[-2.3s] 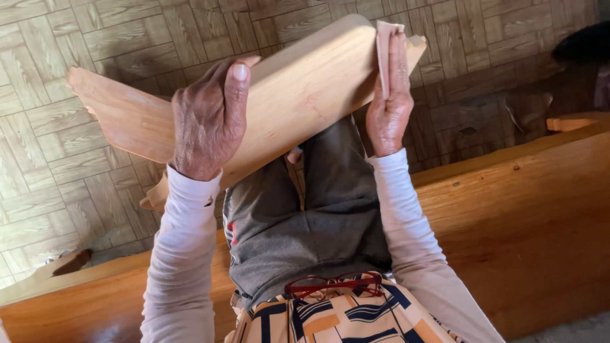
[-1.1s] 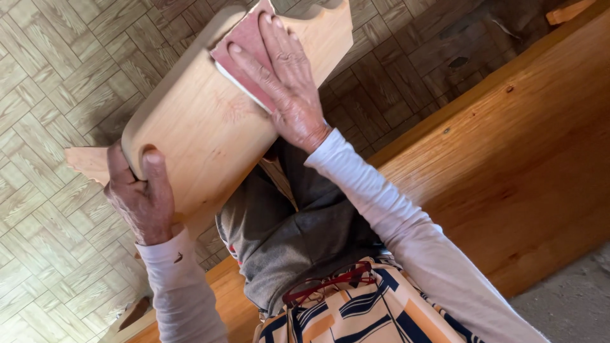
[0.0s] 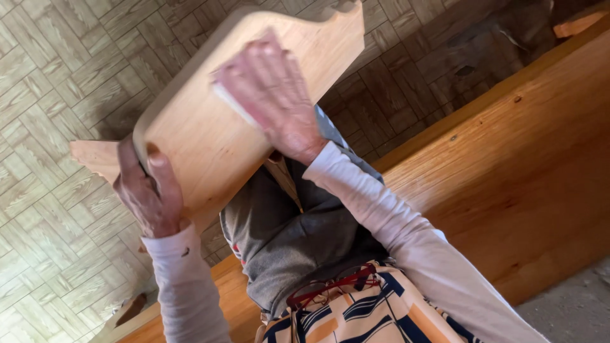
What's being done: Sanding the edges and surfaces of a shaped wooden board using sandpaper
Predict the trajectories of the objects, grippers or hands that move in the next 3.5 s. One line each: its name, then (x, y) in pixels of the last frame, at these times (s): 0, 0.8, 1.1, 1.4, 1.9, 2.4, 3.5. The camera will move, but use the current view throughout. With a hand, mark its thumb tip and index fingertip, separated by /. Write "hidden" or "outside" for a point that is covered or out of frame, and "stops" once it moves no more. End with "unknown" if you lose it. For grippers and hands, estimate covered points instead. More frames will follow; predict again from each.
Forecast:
shaped light wooden board: (229, 119) (257, 124) (259, 127) (259, 125) (263, 125) (261, 123) (280, 136)
folded reddish sandpaper: (250, 81) (317, 64) (355, 47) (332, 65) (355, 52) (366, 43) (386, 50)
left hand: (150, 156)/(153, 135) (196, 194)/(175, 165) (197, 196)/(177, 166) (196, 200)/(175, 168) (202, 197)/(179, 165) (200, 195)/(179, 166) (233, 203)/(200, 190)
right hand: (266, 101)/(239, 67) (316, 85)/(316, 45) (351, 59)/(342, 28) (332, 79)/(331, 51) (353, 72)/(340, 39) (364, 56)/(344, 34) (377, 68)/(345, 47)

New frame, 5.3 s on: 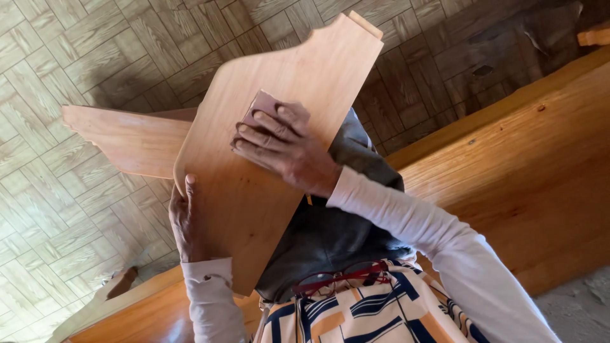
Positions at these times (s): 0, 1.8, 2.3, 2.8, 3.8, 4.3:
shaped light wooden board: (272, 143) (278, 132) (276, 129) (267, 138) (255, 153) (228, 176)
folded reddish sandpaper: (268, 124) (378, 73) (344, 117) (309, 143) (222, 127) (184, 242)
left hand: (189, 169)/(199, 169) (208, 115)/(193, 128) (207, 114)/(197, 132) (209, 171)/(192, 179) (177, 233)/(185, 217) (149, 256)/(163, 223)
right hand: (254, 151)/(238, 141) (380, 79)/(368, 57) (353, 118)/(342, 103) (312, 157)/(291, 145) (219, 152)/(202, 129) (199, 260)/(174, 261)

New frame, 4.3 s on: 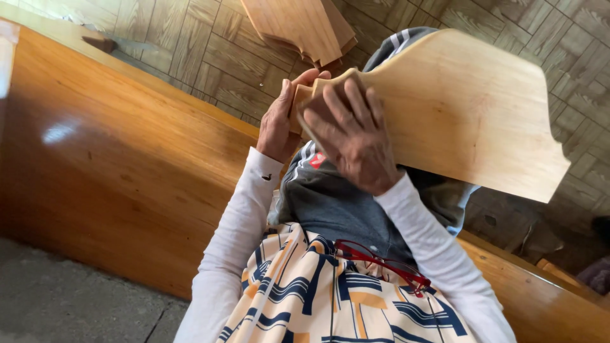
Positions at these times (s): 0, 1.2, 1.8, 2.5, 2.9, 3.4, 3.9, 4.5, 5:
shaped light wooden board: (443, 110) (445, 116) (461, 111) (462, 119) (456, 114) (465, 120) (463, 122) (464, 126) (451, 120)
folded reddish sandpaper: (334, 107) (335, 88) (385, 72) (383, 89) (530, 115) (452, 57) (441, 110) (369, 101) (548, 178)
left hand: (285, 79)/(317, 69) (267, 69)/(326, 73) (310, 73)/(323, 75) (311, 81)/(320, 76) (354, 90)/(352, 65) (353, 84)/(352, 70) (356, 86)/(354, 73) (341, 55)/(352, 71) (342, 85)/(341, 80)
right hand: (318, 132)/(308, 110) (310, 103)/(305, 85) (348, 96)/(355, 69) (361, 100)/(364, 77) (496, 108)/(533, 89) (420, 75)/(433, 44) (409, 120)/(436, 97) (352, 123)/(358, 96) (518, 173)/(546, 156)

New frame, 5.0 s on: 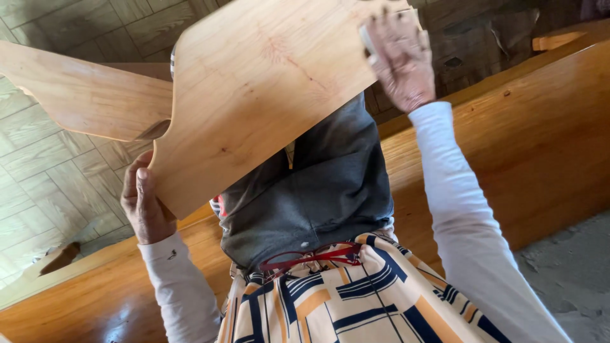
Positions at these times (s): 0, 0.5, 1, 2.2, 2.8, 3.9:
folded reddish sandpaper: (389, 40) (202, 179) (408, 40) (232, 131) (381, 30) (196, 121)
left hand: (142, 171)/(154, 156) (133, 171)/(164, 152) (125, 163)/(150, 135) (123, 152)/(147, 137) (259, 125)/(232, 92) outside
right hand: (364, 62)/(369, 25) (208, 202)/(179, 192) (384, 59)/(388, 22) (229, 165)/(210, 138) (352, 53)/(360, 9) (197, 156)/(174, 139)

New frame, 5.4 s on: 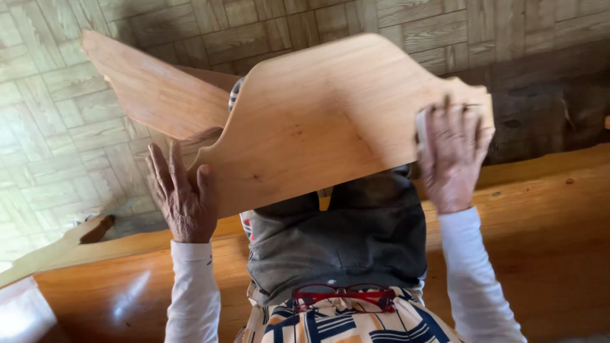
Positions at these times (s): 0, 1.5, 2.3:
shaped light wooden board: (324, 124) (334, 130) (377, 107)
folded reddish sandpaper: (446, 133) (445, 112) (540, 133)
left hand: (207, 169)/(174, 144) (325, 55)/(285, 66) (321, 107)/(283, 70)
right hand: (415, 143)/(430, 109) (422, 122)/(435, 98) (574, 143)/(550, 122)

